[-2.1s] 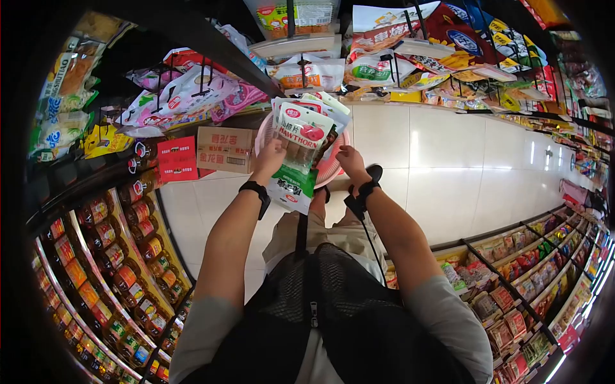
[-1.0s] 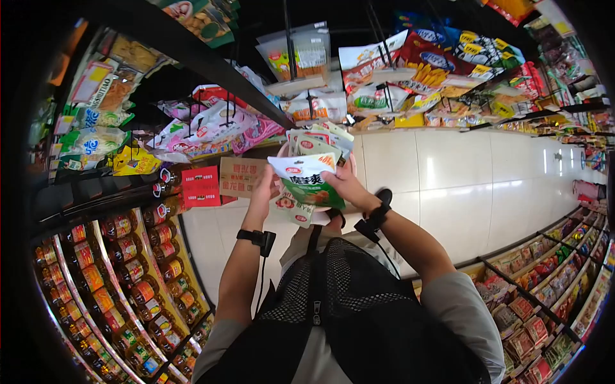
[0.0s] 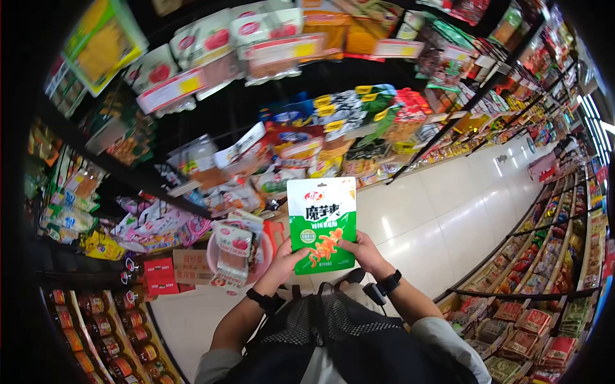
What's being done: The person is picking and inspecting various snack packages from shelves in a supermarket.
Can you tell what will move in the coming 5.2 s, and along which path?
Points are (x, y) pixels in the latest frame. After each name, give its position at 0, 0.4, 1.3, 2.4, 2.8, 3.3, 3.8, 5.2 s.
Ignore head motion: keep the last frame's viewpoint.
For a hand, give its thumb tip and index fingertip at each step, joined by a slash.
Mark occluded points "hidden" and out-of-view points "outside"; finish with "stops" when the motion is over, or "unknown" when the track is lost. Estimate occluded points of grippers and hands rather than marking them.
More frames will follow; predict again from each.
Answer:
green and white konjac snack bag: (322, 226) (460, 223) (525, 188) (544, 175) (551, 164) (549, 153) (555, 141) (563, 99)
left hand: (308, 250)/(309, 237) (444, 238)/(445, 227) (517, 189)/(517, 188) (541, 175)/(540, 176) (546, 163)/(546, 165) (545, 153)/(545, 154) (553, 142)/(552, 142) (564, 102)/(564, 99)
right hand: (339, 243)/(334, 234) (463, 239)/(459, 233) (526, 201)/(524, 199) (544, 185)/(542, 183) (551, 172)/(550, 171) (549, 160)/(548, 159) (557, 147)/(556, 146) (566, 103)/(565, 101)

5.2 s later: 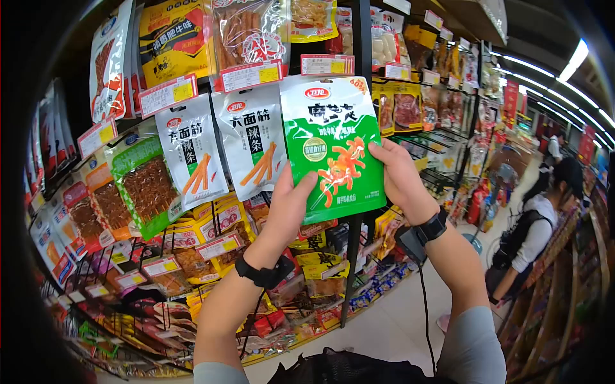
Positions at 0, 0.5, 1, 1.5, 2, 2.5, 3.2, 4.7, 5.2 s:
green and white konjac snack bag: (332, 149) (333, 137) (302, 128) (303, 124) (306, 127) (306, 127) (306, 127) hidden hidden
yellow dried tofu packet: hidden hidden (232, 238) (232, 238) (232, 238) (225, 235) (238, 264) outside hidden
left hand: (314, 174)/(312, 154) (331, 156)/(325, 140) (294, 152)/(292, 154) (286, 165)/(271, 176) (289, 288)/(285, 282) (221, 256)/(215, 256) (228, 281)/(229, 280) outside unknown
right hand: (370, 144)/(359, 143) (365, 129)/(356, 129) (330, 143)/(330, 140) (319, 139)/(333, 114) (339, 255)/(333, 256) (256, 245)/(251, 228) (268, 265)/(261, 259) outside outside

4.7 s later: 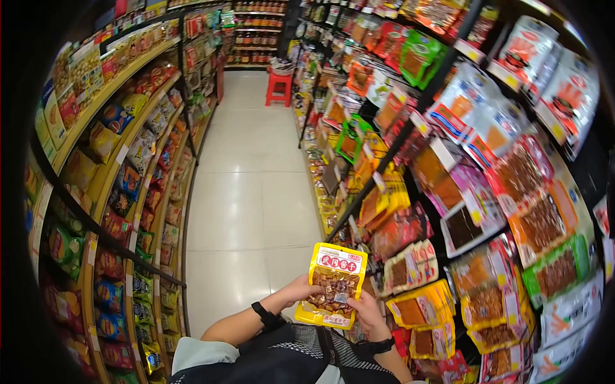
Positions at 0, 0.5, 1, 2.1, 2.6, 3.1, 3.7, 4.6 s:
yellow dried tofu packet: (332, 286) (277, 207) (276, 128) (268, 74) (268, 65) (271, 57) (275, 55) (282, 64)
left hand: (325, 290)/(329, 280) (267, 212)/(267, 204) (272, 128)/(270, 128) (263, 74)/(263, 74) (264, 63)/(263, 64) (266, 54)/(267, 54) (270, 52)/(271, 53) (282, 58)/(284, 59)
right hand: (347, 301)/(346, 289) (291, 208)/(287, 205) (288, 129)/(284, 128) (275, 71)/(273, 72) (274, 61)/(272, 62) (275, 54)/(274, 56) (279, 51)/(278, 53) (284, 60)/(284, 62)

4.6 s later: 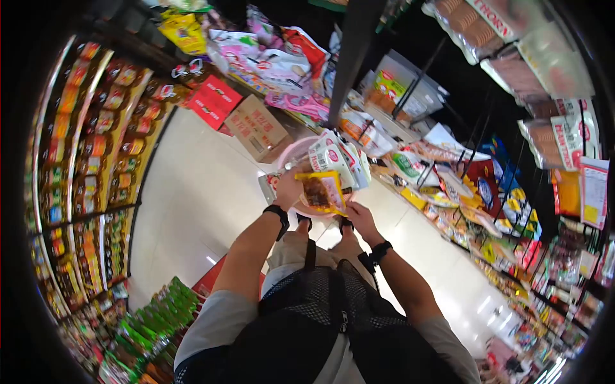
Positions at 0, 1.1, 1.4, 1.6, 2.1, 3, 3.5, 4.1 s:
white spicy gluten strip packet: hidden (357, 183) (367, 197) (376, 217) (381, 244) (436, 339) (479, 346) (497, 349)
left hand: (296, 182)/(299, 172) (342, 170)/(349, 149) (348, 188)/(357, 174) (349, 217)/(360, 212) (365, 256)/(377, 241) (430, 345)/(431, 338) (474, 349)/(474, 345) (492, 351)/(492, 349)
right hand: (346, 208)/(344, 205) (359, 190)/(358, 190) (388, 201)/(387, 198) (417, 211)/(419, 202) (378, 271)/(381, 251) (429, 346)/(430, 338) (472, 352)/(473, 349) (492, 355)/(492, 353)

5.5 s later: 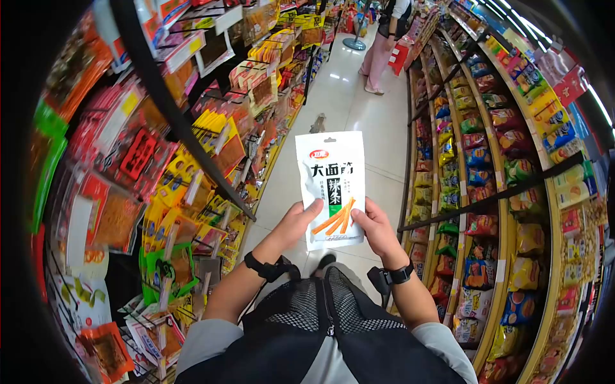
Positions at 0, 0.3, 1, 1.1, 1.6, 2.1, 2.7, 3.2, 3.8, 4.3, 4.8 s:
white spicy gluten strip packet: (332, 190) (344, 124) (358, 46) (354, 32) outside outside outside outside stops
left hand: (319, 199)/(331, 202) (333, 126)/(343, 133) (355, 51)/(356, 56) (352, 37)/(353, 39) (339, 2)/outside outside outside outside outside (325, 10)/(322, 9) (325, 18)/(323, 17)
right hand: (354, 210)/(347, 201) (364, 136)/(355, 132) (374, 51)/(368, 51) (370, 38)/(365, 39) outside outside outside outside outside (335, 9)/(333, 9) (341, 19)/(339, 21)

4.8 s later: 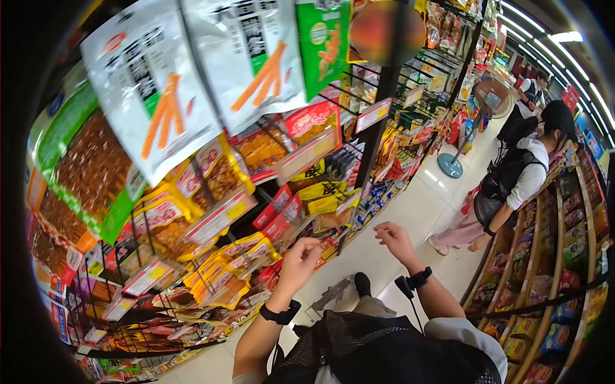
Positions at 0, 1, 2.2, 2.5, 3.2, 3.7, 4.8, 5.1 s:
silver pickled chicken feet packet: hidden (375, 83) (434, 115) (438, 124) (374, 217) (246, 380) outside hidden
left hand: (317, 251)/(317, 244) (382, 98)/(371, 96) (437, 123)/(430, 116) (437, 136)/(432, 129) (373, 245)/(367, 237) outside outside unknown
right hand: (378, 231)/(376, 230) (387, 88)/(384, 81) (448, 119)/(446, 118) (452, 126)/(450, 124) (392, 211)/(383, 210) (250, 370)/(245, 369) outside unknown

